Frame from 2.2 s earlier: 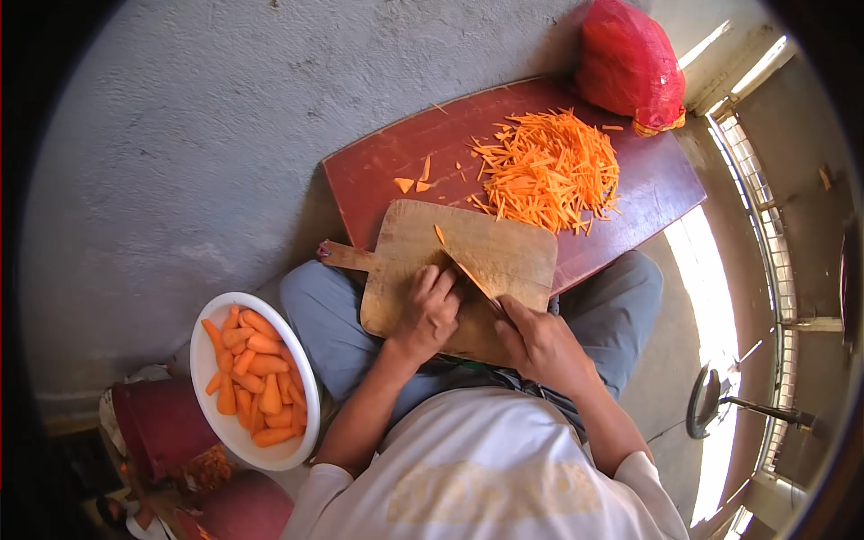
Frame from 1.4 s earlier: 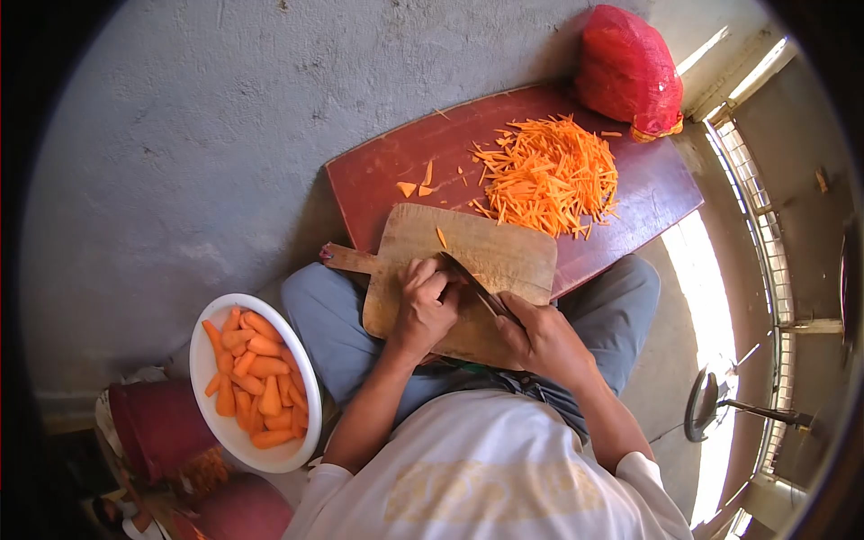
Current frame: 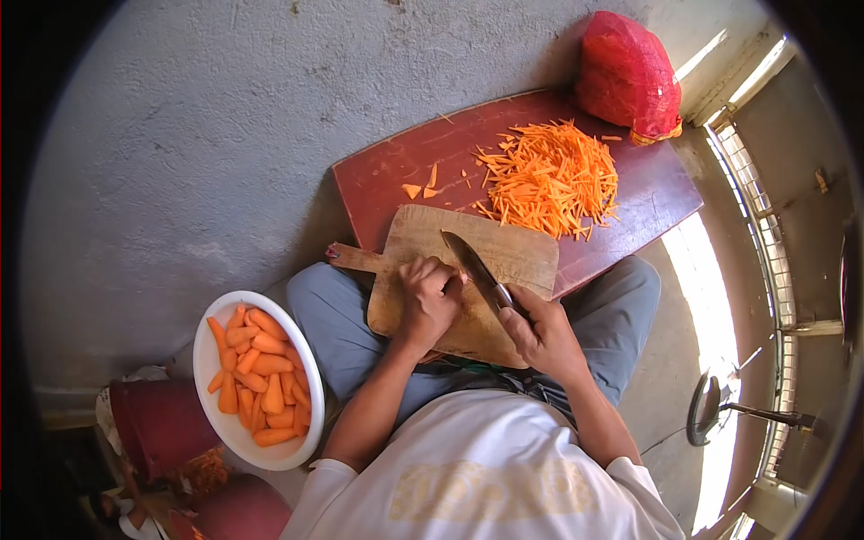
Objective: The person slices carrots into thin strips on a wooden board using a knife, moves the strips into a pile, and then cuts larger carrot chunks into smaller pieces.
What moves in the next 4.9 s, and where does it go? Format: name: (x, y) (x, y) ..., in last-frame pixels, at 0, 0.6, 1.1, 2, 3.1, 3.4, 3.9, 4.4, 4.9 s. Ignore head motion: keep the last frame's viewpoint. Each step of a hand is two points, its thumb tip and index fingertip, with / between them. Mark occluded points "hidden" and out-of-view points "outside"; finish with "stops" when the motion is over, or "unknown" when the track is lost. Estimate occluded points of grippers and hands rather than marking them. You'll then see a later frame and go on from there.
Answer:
dark-bladed kitchen knife: (481, 275) (503, 286) (483, 298) (485, 300) (543, 203) (532, 217) (493, 271) (484, 286) (480, 278)
small carrot slice: (462, 278) (442, 252) (446, 276) hidden hidden hidden hidden hidden hidden
small carrot wedge: (431, 193) (431, 193) (431, 193) (431, 193) (428, 189) (438, 198) (455, 266) hidden hidden
left hand: (461, 276)/(458, 279) (432, 254)/(441, 247) (443, 287)/(444, 283) (434, 277)/(434, 273) (427, 197)/(433, 173) (443, 202)/(442, 182) (448, 279)/(455, 268) (452, 280)/(456, 269) (452, 278)/(453, 277)
right hand: (504, 310)/(501, 296) (528, 315)/(522, 298) (511, 331)/(506, 313) (510, 320)/(504, 303) (564, 219)/(545, 214) (550, 235)/(533, 229) (515, 301)/(508, 285) (506, 326)/(503, 305) (503, 312)/(499, 297)

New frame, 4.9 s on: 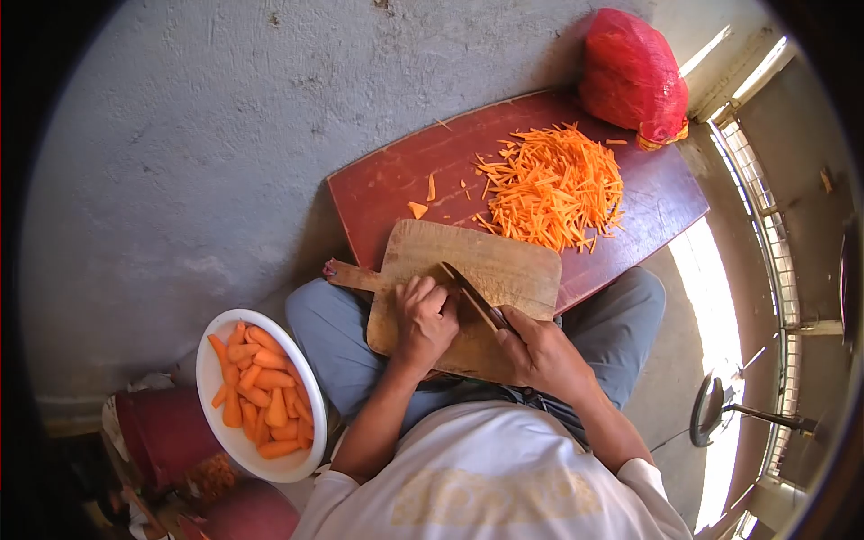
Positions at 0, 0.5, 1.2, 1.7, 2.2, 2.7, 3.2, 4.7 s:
dark-bladed kitchen knife: (479, 301) (472, 297) (548, 231) (524, 262) (521, 282) (490, 299) (490, 314) (472, 302)
triangular carrot slice: (417, 209) (417, 209) (417, 209) (437, 242) (459, 277) (462, 287) (461, 292) (457, 284)
left hand: (452, 297)/(452, 295) (451, 297)/(449, 300) (412, 225)/(409, 212) (425, 211)/(416, 196) (462, 268)/(465, 258) (456, 302)/(463, 296) (453, 312)/(470, 291) (449, 309)/(450, 300)
right hand: (503, 336)/(499, 320) (495, 334)/(492, 315) (564, 257)/(558, 251) (544, 300)/(537, 285) (539, 320)/(534, 300) (510, 333)/(507, 313) (514, 355)/(510, 331) (492, 346)/(490, 327)

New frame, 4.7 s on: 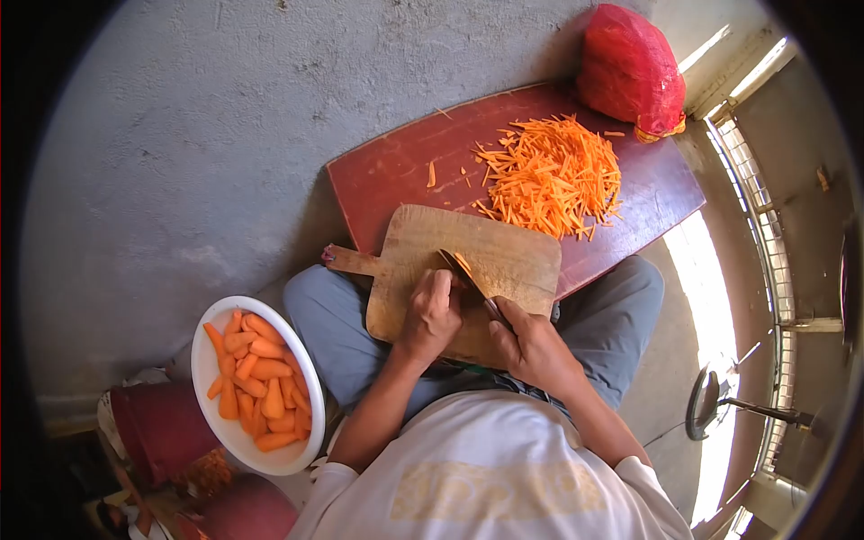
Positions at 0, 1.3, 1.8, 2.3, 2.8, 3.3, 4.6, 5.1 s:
dark-bladed kitchen knife: (474, 285) (549, 224) (567, 220) (561, 229) (490, 277) (495, 297) (490, 287) (485, 268)
narrow carrot sliver: (431, 175) (431, 175) (433, 172) (471, 192) (477, 283) hidden hidden (471, 270)
left hand: (450, 294)/(452, 284) (509, 215)/(511, 217) (429, 178)/(422, 163) (459, 195)/(461, 183) (470, 289)/(475, 277) (473, 290)/(479, 279) (468, 291)/(475, 281) (465, 288)/(468, 281)
right hand: (494, 329)/(492, 310) (570, 241)/(555, 239) (587, 235)/(569, 222) (578, 249)/(563, 235) (511, 311)/(505, 286) (516, 339)/(514, 321) (506, 324)/(504, 308) (500, 302)/(497, 284)

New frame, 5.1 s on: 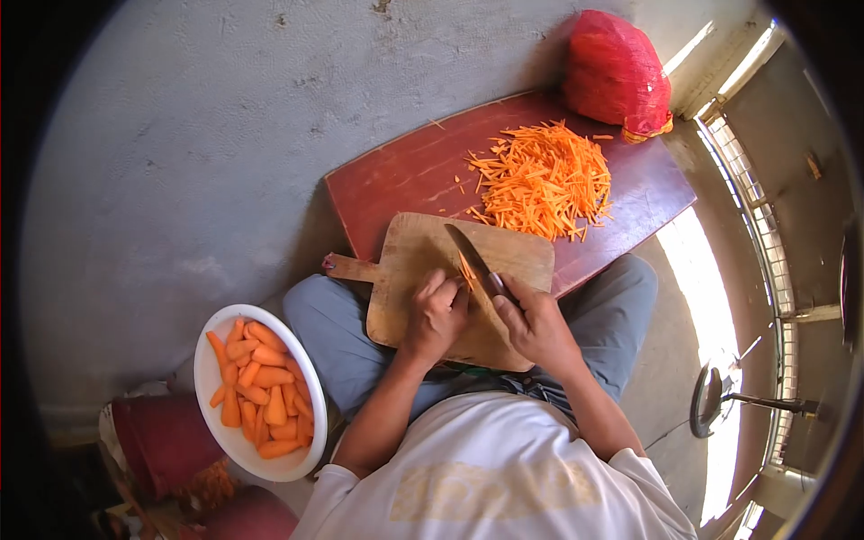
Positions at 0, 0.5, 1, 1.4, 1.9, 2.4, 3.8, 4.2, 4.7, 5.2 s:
dark-bladed kitchen knife: (479, 269) (519, 235) (560, 183) (560, 180) (502, 217) (506, 214) (530, 214) (532, 230) (559, 194) (553, 193)
wooden cutting board: (460, 290) (460, 290) (460, 290) (465, 305) (462, 314) (464, 314) (465, 314) (465, 310) (462, 305) (460, 295)
left hand: (462, 290)/(464, 283) (457, 281)/(456, 276) (461, 252)/(459, 245) (480, 237)/(475, 233) (470, 255)/(469, 243) (473, 254)/(472, 245) (474, 247)/(474, 245) (475, 242)/(474, 242) (473, 234)/(471, 235) (468, 225)/(467, 224)
right hand: (495, 301)/(492, 284) (537, 251)/(534, 248) (592, 189)/(571, 182) (604, 188)/(574, 183) (522, 228)/(511, 217) (524, 221)/(517, 214) (547, 220)/(538, 218) (556, 240)/(546, 225) (574, 208)/(568, 206) (569, 190)/(555, 195)

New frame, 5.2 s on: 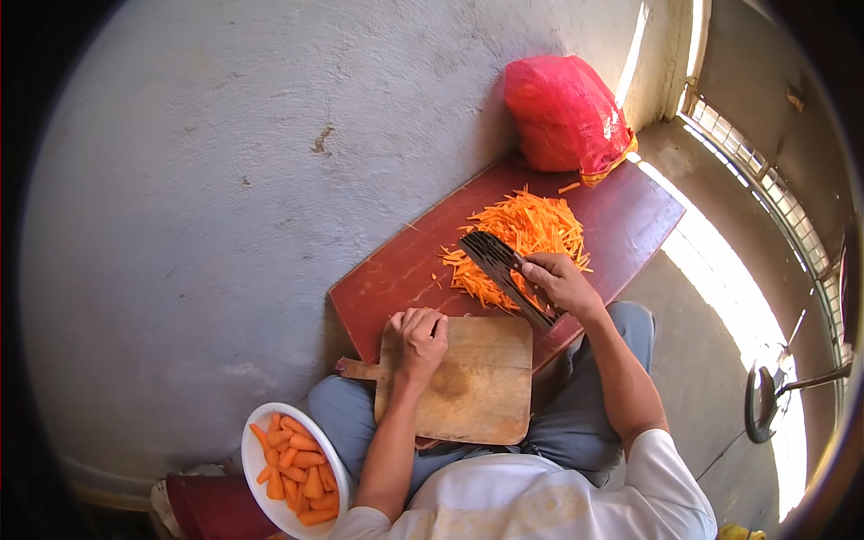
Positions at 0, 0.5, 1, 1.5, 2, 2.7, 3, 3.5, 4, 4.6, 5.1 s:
dark-bladed kitchen knife: (508, 273) (492, 324) (461, 296) (493, 241) (584, 192) (512, 259) (491, 303) (502, 270) (503, 274) (499, 281) (492, 285)
slender peeled carrot: hidden hidden hidden hidden hidden hidden hidden hidden hidden (444, 353) (450, 314)
left hand: (443, 319)/(442, 318) (439, 367)/(430, 351) (437, 364)/(428, 350) (440, 362)/(431, 349) (440, 358)/(431, 347) (452, 385)/(447, 375) (408, 416)/(404, 413) (276, 458)/(271, 450) (281, 464)/(275, 463) (425, 376)/(417, 356) (426, 332)/(419, 316)
right hand: (519, 267)/(513, 272) (508, 346)/(505, 320) (481, 300)/(471, 281) (514, 253)/(512, 237) (604, 195)/(589, 194) (531, 253)/(523, 253) (509, 300)/(510, 296) (520, 271)/(517, 269) (518, 277)/(517, 275) (515, 285)/(519, 280) (511, 289)/(512, 278)

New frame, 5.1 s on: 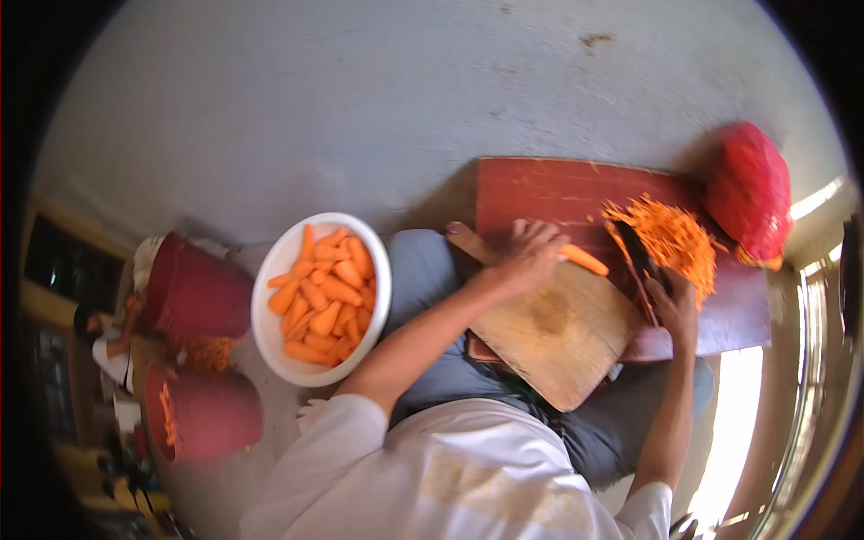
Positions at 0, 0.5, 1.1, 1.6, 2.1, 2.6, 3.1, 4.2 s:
dark-bladed kitchen knife: (639, 266) (632, 269) (629, 266) (636, 273) (622, 286) (575, 309) (573, 307) (564, 292)
slender peeled carrot: (582, 259) (588, 231) stops
large thick peeled carrot: hidden hidden hidden (377, 248) (549, 281) (556, 288) (556, 285) (551, 283)
left hand: (562, 259)/(566, 241) (379, 275)/(387, 264) (353, 306)/(356, 289) (355, 246)/(353, 226) (521, 299)/(521, 278) (536, 306)/(538, 280) (532, 308)/(536, 282) (530, 303)/(532, 276)
right hand: (652, 281)/(655, 274) (647, 289)/(646, 278) (640, 289)/(644, 285) (637, 290)/(641, 277) (627, 326)/(633, 312) (579, 360)/(594, 326) (575, 353)/(586, 325) (564, 329)/(573, 310)

